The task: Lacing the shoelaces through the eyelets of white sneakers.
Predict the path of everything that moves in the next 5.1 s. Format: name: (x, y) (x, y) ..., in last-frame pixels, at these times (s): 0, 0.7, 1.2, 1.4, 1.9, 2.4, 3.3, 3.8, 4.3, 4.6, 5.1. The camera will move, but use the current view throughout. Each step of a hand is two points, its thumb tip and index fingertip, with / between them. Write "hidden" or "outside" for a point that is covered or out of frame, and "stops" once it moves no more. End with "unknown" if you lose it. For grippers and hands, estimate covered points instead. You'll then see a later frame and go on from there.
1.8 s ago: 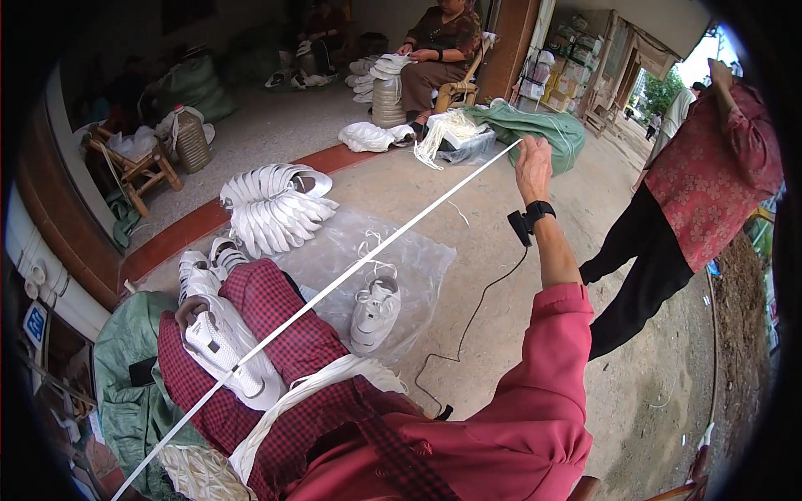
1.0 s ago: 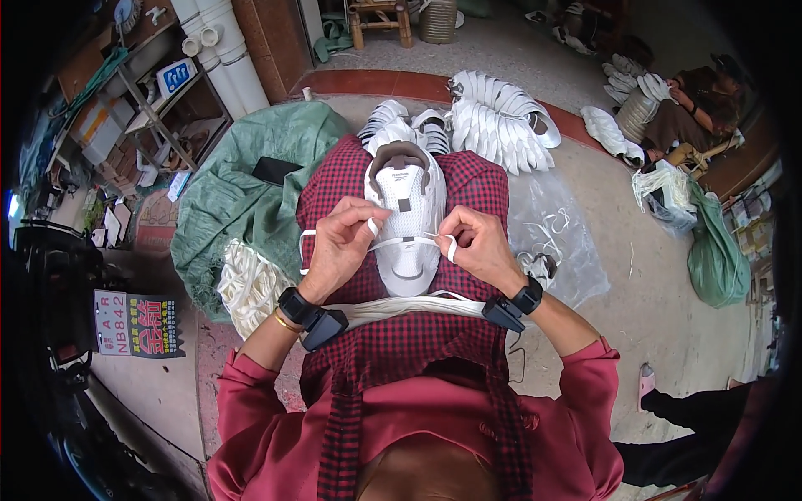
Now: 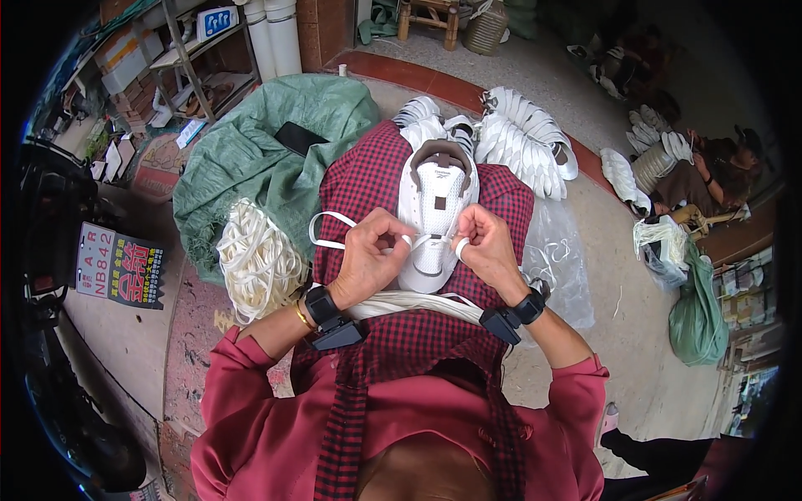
white shoelace: (432, 237) (456, 244) (443, 231) (443, 230) (441, 231) (448, 235) (439, 237) (438, 241) (423, 163) (446, 185) (451, 183)
left hand: (405, 239)/(409, 235) (412, 229)/(427, 215) (410, 235)/(422, 225) (406, 232)/(420, 222) (407, 230)/(419, 216) (422, 222)/(424, 219) (442, 188)/(452, 181) (471, 183)/(473, 203) unknown
right hand: (452, 240)/(463, 236) (468, 230)/(460, 219) (467, 246)/(466, 229) (464, 246)/(464, 228) (468, 234)/(460, 226) (462, 225)/(456, 230) (461, 182)/(451, 189) (448, 199)/(442, 195) (480, 199)/(471, 187) (471, 262)/(463, 253) (496, 230)/(488, 216)

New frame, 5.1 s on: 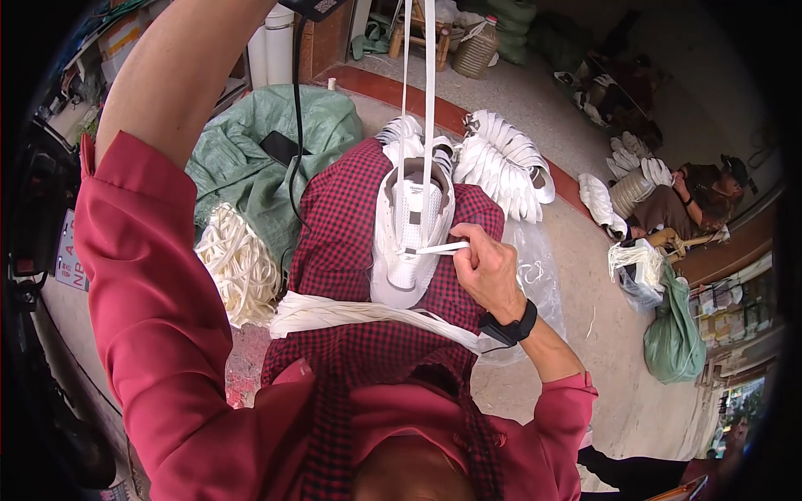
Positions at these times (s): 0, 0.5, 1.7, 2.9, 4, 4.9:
white shoelace: (424, 200) (419, 163) (401, 225) (402, 225) (408, 213) (355, 213)
white sneaker: (411, 233) (411, 233) (411, 233) (404, 234) (404, 233) (398, 271)
right hand: (468, 249)/(460, 234) (414, 158)/(391, 164) (402, 165)/(397, 187) (401, 168)/(396, 189) (417, 130)/(424, 144) (553, 200)/(445, 265)

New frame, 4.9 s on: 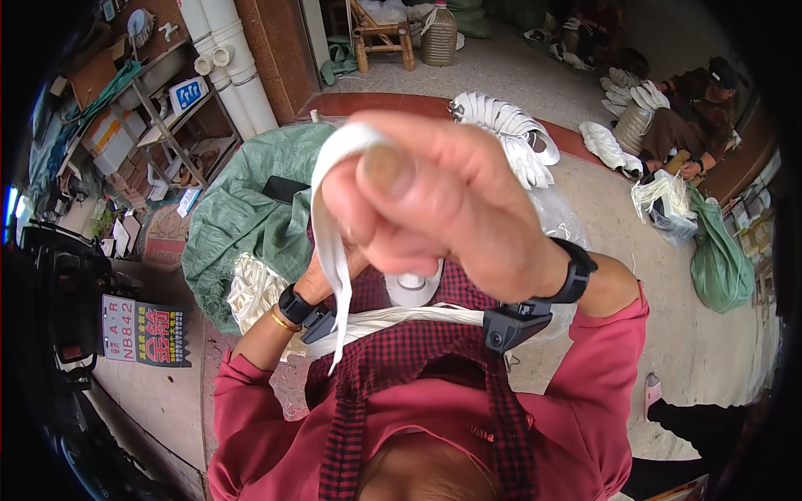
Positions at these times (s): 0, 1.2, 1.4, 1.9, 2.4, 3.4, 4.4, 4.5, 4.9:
white shoelace: (332, 232) (411, 242) (409, 242) (410, 240) (425, 247) (423, 246) (417, 248) (395, 251) (400, 246)
white sneaker: (412, 273) (415, 235) stops
left hand: (391, 230)/(389, 217) (317, 250)/(302, 237) (393, 244)/(380, 227) (409, 237)/(390, 232) (410, 237)/(393, 236) (392, 242)/(374, 245) (327, 249)/(341, 235) (308, 253)/(319, 242) (213, 248)/(212, 247)
right hand: (373, 172)/(360, 256) (489, 225)/(483, 199) (445, 252)/(428, 230) (431, 256)/(432, 248) (468, 235)/(467, 227) (531, 208)/(526, 201) (468, 227)/(460, 219) (459, 228)/(451, 221) (552, 220)/(555, 216)

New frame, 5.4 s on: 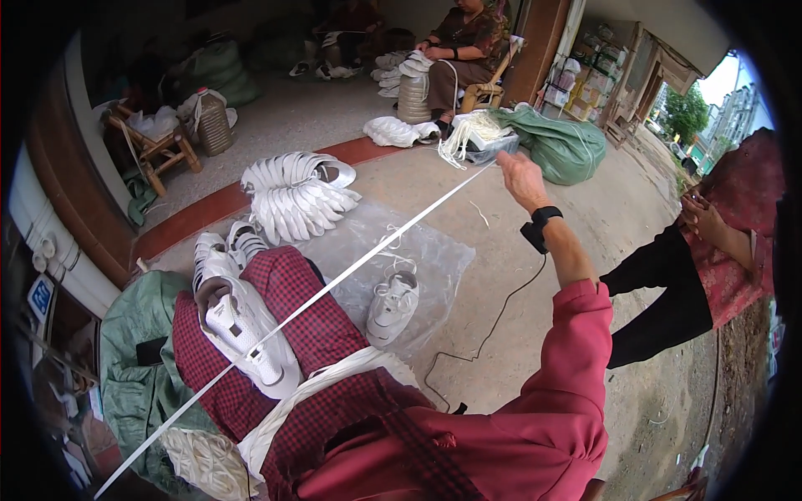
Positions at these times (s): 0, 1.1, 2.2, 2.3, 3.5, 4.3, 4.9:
white shoelace: (269, 336) (257, 346) (259, 347) (260, 346) (249, 355) stops
left hand: (94, 463)/(85, 454) (237, 361)/(234, 355) (243, 358)/(239, 358) (243, 357)/(239, 356) (228, 368)/(231, 355) (228, 352)/(223, 354) (206, 323)/(219, 319)
right hand: (498, 163)/(496, 161) (276, 323)/(279, 318) (267, 328)/(270, 317) (267, 328)/(270, 317) (260, 333)/(257, 323) (210, 305)/(220, 321) (226, 311)/(233, 324)

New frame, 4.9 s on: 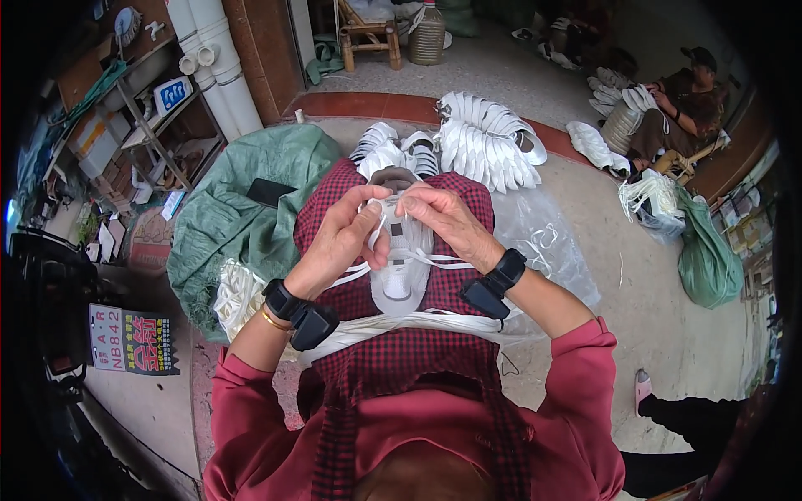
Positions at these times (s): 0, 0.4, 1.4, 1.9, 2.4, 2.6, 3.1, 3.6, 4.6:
white shoelace: (403, 256) (405, 248) (404, 244) (398, 243) (402, 245) (410, 240) (407, 250) (418, 250) (410, 246)
left hand: (379, 201)/(390, 205) (395, 208)/(409, 222) (229, 211)/(235, 216) (377, 279)/(369, 263) (386, 253)/(358, 262) (388, 253)/(368, 249) (380, 260)/(370, 251) (395, 264)/(398, 250) (411, 287)/(414, 273)
right hand: (405, 203)/(398, 218) (415, 248)/(408, 222) (588, 159)/(585, 159) (433, 240)/(434, 225) (439, 227)/(457, 237) (490, 187)/(500, 202) (444, 264)/(442, 243) (466, 234)/(459, 220) (438, 241)/(432, 236)

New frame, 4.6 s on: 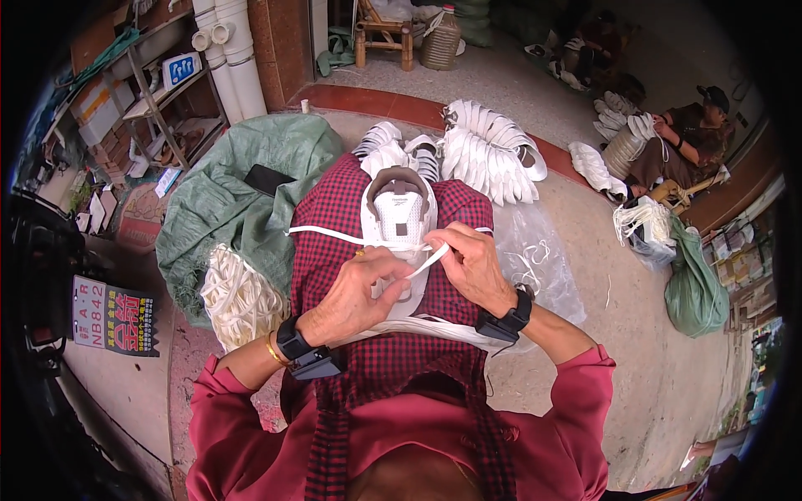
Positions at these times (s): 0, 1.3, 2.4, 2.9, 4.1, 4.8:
white shoelace: (407, 249) (385, 251) (388, 247) (392, 249) (382, 245) (396, 242)
left hand: (405, 291)/(409, 276) (324, 224)/(319, 208) (354, 246)/(365, 236) (348, 248)/(354, 241) (343, 243)/(345, 237) (330, 243)/(340, 228)
right hand: (436, 247)/(430, 242) (423, 256)/(418, 250) (407, 257)/(409, 249) (421, 238)/(429, 228) (433, 238)/(438, 232) (472, 223)/(468, 218)

